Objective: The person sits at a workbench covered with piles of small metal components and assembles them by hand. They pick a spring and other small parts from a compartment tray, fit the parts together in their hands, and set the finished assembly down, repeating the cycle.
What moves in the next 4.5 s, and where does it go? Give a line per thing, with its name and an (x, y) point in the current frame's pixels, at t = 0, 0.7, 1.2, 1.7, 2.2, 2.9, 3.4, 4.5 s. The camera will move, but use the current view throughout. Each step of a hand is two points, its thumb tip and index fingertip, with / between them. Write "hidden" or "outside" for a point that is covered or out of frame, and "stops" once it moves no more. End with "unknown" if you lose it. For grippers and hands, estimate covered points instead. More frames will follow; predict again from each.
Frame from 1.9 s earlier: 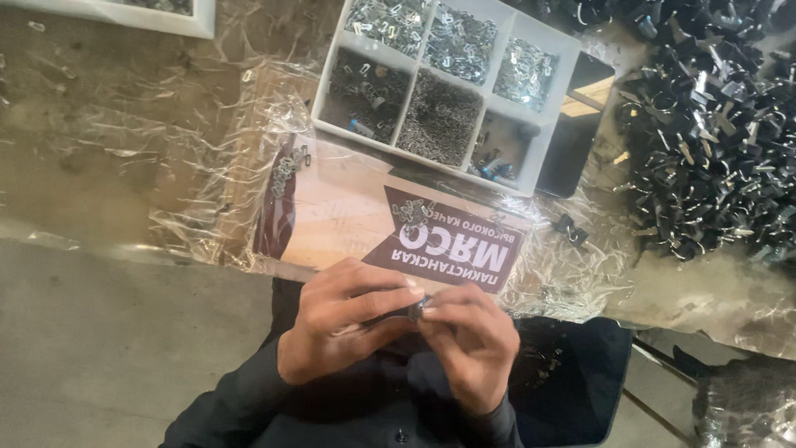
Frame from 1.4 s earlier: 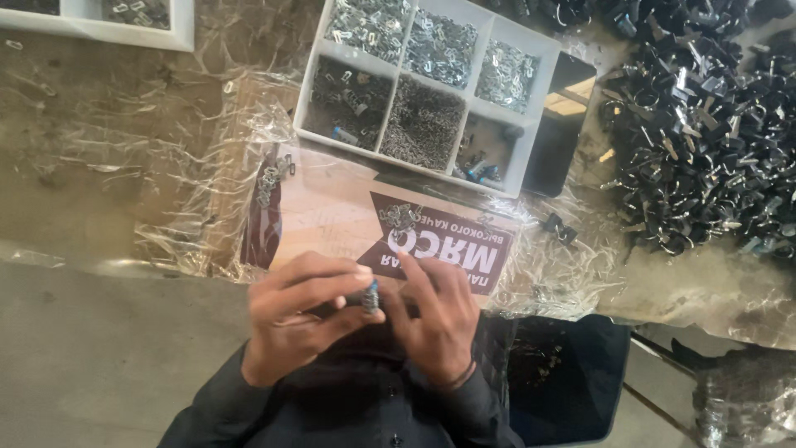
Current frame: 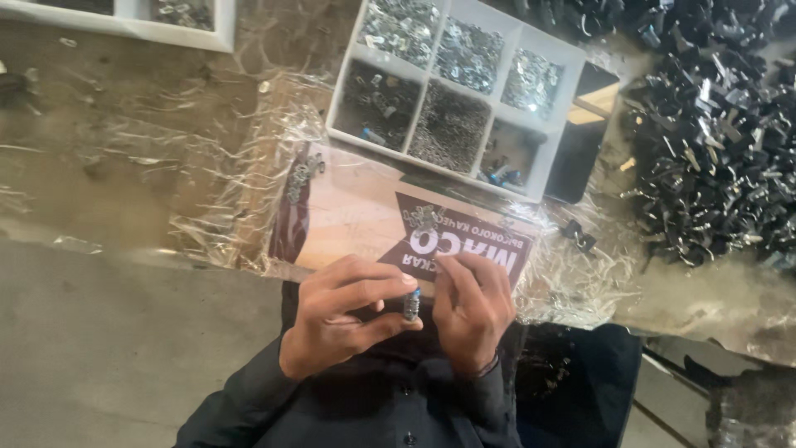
blue-tipped metal lock cylinder: (412, 304) (311, 269) (383, 294) (398, 304) (423, 292) (453, 277) (425, 283) hidden
black-headed key: (577, 235) (577, 235) (577, 235) (577, 235) (577, 235) (495, 289) (473, 286) hidden
left hand: (413, 320)/(410, 282) (325, 285)/(293, 249) (389, 309)/(373, 271) (399, 321)/(387, 287) (409, 300)/(423, 280) (437, 288)/(452, 269) (417, 291)/(426, 271) (361, 264)/(351, 236)
right hand: (445, 266)/(446, 257) (345, 277)/(356, 241) (420, 284)/(426, 280) (411, 321)/(413, 301) (557, 253)/(579, 242) (487, 298)/(490, 276) (469, 292)/(469, 270) (567, 181)/(598, 124)

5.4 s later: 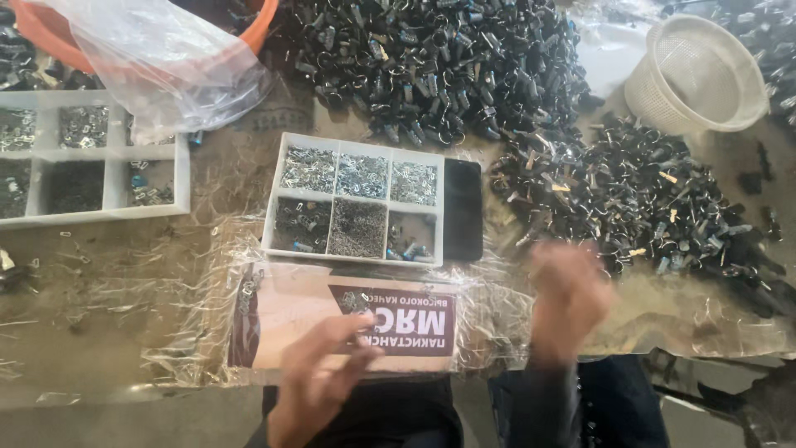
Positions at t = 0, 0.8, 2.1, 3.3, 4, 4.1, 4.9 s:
black-headed key: hidden (409, 329) (473, 284) (524, 266) hidden hidden (510, 266)
left hand: (374, 349)/(366, 319) (415, 349)/(421, 344) (391, 118)/(400, 69) outside (312, 230)/(320, 220) (314, 232)/(320, 227) (309, 239)/(309, 236)
right hand: (543, 256)/(535, 258) (421, 355)/(418, 340) (465, 284)/(476, 271) (514, 263)/(523, 254) (450, 269)/(455, 259) (428, 268)/(431, 259) (396, 273)/(397, 265)

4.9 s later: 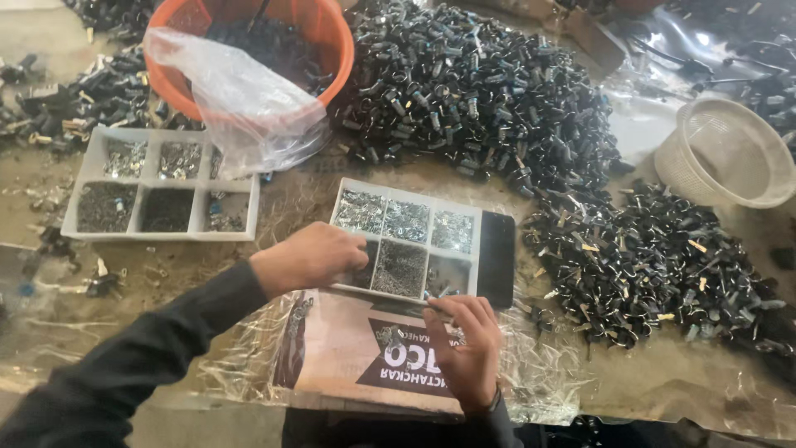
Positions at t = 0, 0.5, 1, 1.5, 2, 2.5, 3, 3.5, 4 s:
blue-tipped metal lock cylinder: hidden hidden (401, 283) (406, 309) (387, 267) (398, 265) (400, 267) stops
left hand: (348, 271)/(349, 269) (347, 278)/(350, 278) (377, 292)/(399, 276) (407, 319)/(405, 292) (395, 280)/(392, 254) (397, 278)/(393, 248) (402, 281)/(397, 253) (403, 284)/(400, 256) (405, 286)/(400, 259)
right hand: (428, 313)/(430, 305) (403, 310)/(407, 296) (412, 296)/(411, 280) (420, 313)/(417, 300) (412, 267)/(417, 256) (412, 266)/(412, 259) (415, 270)/(417, 260) (416, 273)/(422, 264) (418, 275)/(426, 265)

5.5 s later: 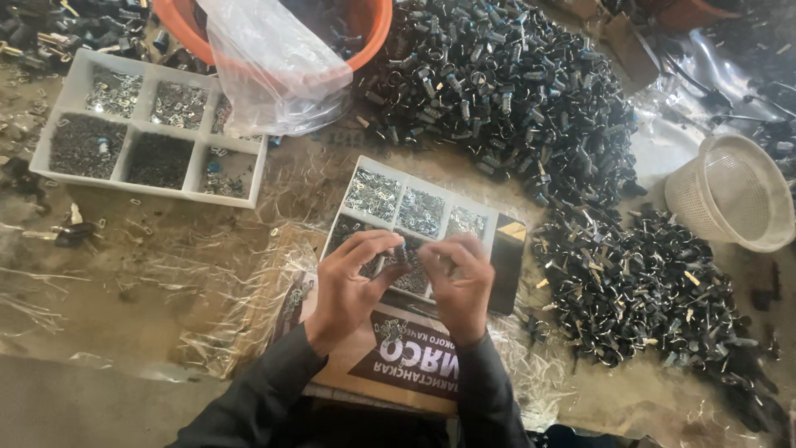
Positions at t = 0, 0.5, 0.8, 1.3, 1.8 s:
right hand: (423, 253)/(427, 250) (413, 262)/(413, 260) (424, 257)/(428, 249) (420, 264)/(418, 267) (417, 268)/(418, 266)

